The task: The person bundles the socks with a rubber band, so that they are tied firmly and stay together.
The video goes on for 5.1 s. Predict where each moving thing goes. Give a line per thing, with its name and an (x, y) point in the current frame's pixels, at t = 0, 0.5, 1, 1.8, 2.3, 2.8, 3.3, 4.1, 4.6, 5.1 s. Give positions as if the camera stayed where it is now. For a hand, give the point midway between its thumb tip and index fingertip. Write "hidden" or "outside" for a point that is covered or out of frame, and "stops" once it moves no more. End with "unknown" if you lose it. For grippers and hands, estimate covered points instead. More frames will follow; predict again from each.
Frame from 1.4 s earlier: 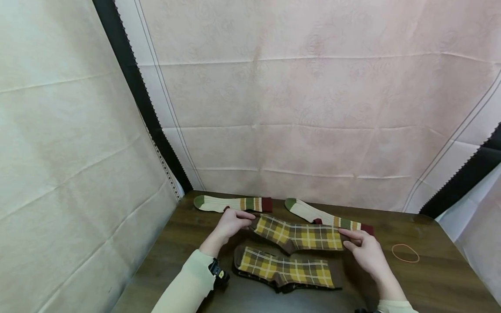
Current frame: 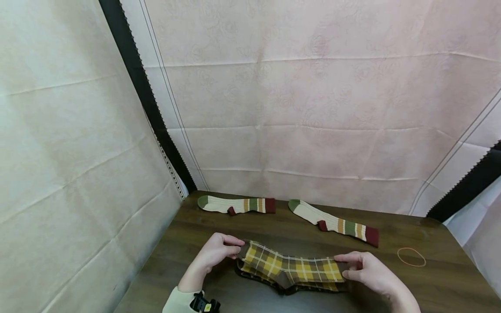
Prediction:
left hand: (241, 246) (241, 250) (241, 248) (239, 259) (238, 260) (238, 260) (238, 260) (239, 257) (240, 251) (240, 245)
right hand: (336, 266) (333, 268) (338, 268) (334, 275) (334, 276) (334, 276) (334, 275) (344, 276) (345, 275) (338, 254)

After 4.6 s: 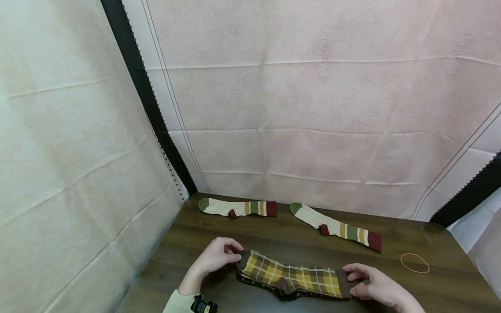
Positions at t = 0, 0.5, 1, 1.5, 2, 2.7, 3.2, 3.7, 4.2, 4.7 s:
cream striped sock: (333, 227) (333, 227) (333, 227) (333, 227) (333, 227) (331, 229) (327, 240) (318, 249) (302, 250) (299, 250)
left hand: (241, 255) (241, 249) (240, 247) (242, 245) (241, 243) (242, 243) (251, 239) (259, 231) stops
right hand: (347, 280) (340, 259) (334, 233) (332, 223) (330, 223) (328, 229) (323, 240) (312, 248) (298, 249) (323, 233)

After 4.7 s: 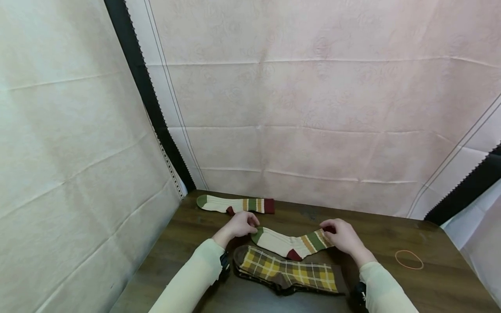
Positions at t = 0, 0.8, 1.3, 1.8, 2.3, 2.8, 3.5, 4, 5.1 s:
cream striped sock: (296, 246) (296, 246) (297, 245) (297, 242) (297, 238) (296, 235) (290, 242) (290, 259) (290, 269)
left hand: (256, 229) (255, 234) (255, 231) (256, 228) (254, 224) (254, 217) (243, 216) (241, 231) (243, 242)
right hand: (319, 230) (330, 237) (332, 237) (335, 237) (337, 234) (337, 232) (336, 240) (338, 254) (334, 269)

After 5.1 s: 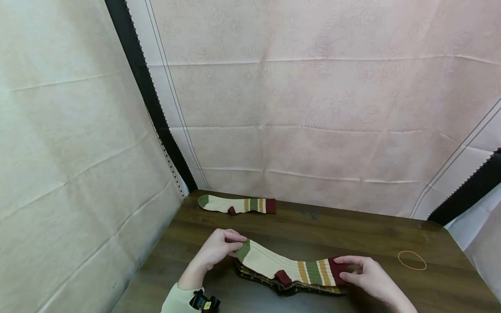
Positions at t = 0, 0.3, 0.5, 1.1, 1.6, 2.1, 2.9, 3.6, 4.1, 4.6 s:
left hand: (244, 242) (244, 244) (244, 246) (243, 247) (242, 252) (240, 258) (240, 258) (224, 239) stops
right hand: (336, 269) (335, 272) (334, 274) (336, 276) (335, 276) (334, 275) (336, 277) (284, 224) (270, 212) (272, 216)

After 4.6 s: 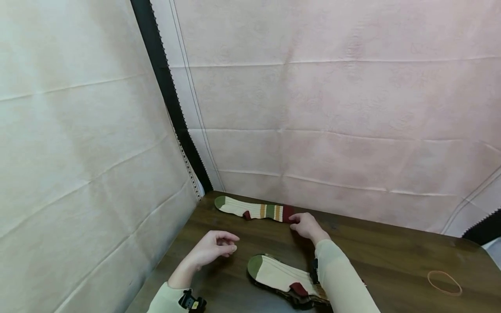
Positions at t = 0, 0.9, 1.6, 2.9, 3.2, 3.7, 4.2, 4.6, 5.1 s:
cream striped sock: (254, 210) (301, 236) (301, 235) (302, 242) (303, 244) (306, 245) stops
left hand: (236, 243) (245, 240) (259, 222) stops
right hand: (288, 223) (346, 250) (339, 247) (341, 251) (342, 252) (344, 252) (343, 249) (345, 247) (351, 248)

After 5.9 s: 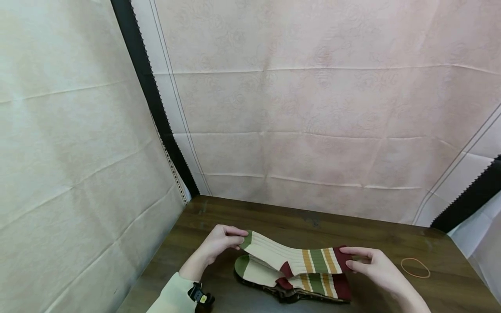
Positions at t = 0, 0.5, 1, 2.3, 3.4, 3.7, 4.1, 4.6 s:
cream striped sock: (294, 261) (295, 272) (294, 276) hidden (286, 271) (284, 269) (280, 268) (279, 268)
stack of plaid and dark socks: (290, 296) (290, 296) (290, 296) hidden (283, 285) (281, 283) (278, 280) (277, 280)
left hand: (244, 238) (245, 248) (244, 256) (290, 251) (321, 285) (322, 281) stops
right hand: (342, 257) (344, 270) (340, 281) unknown

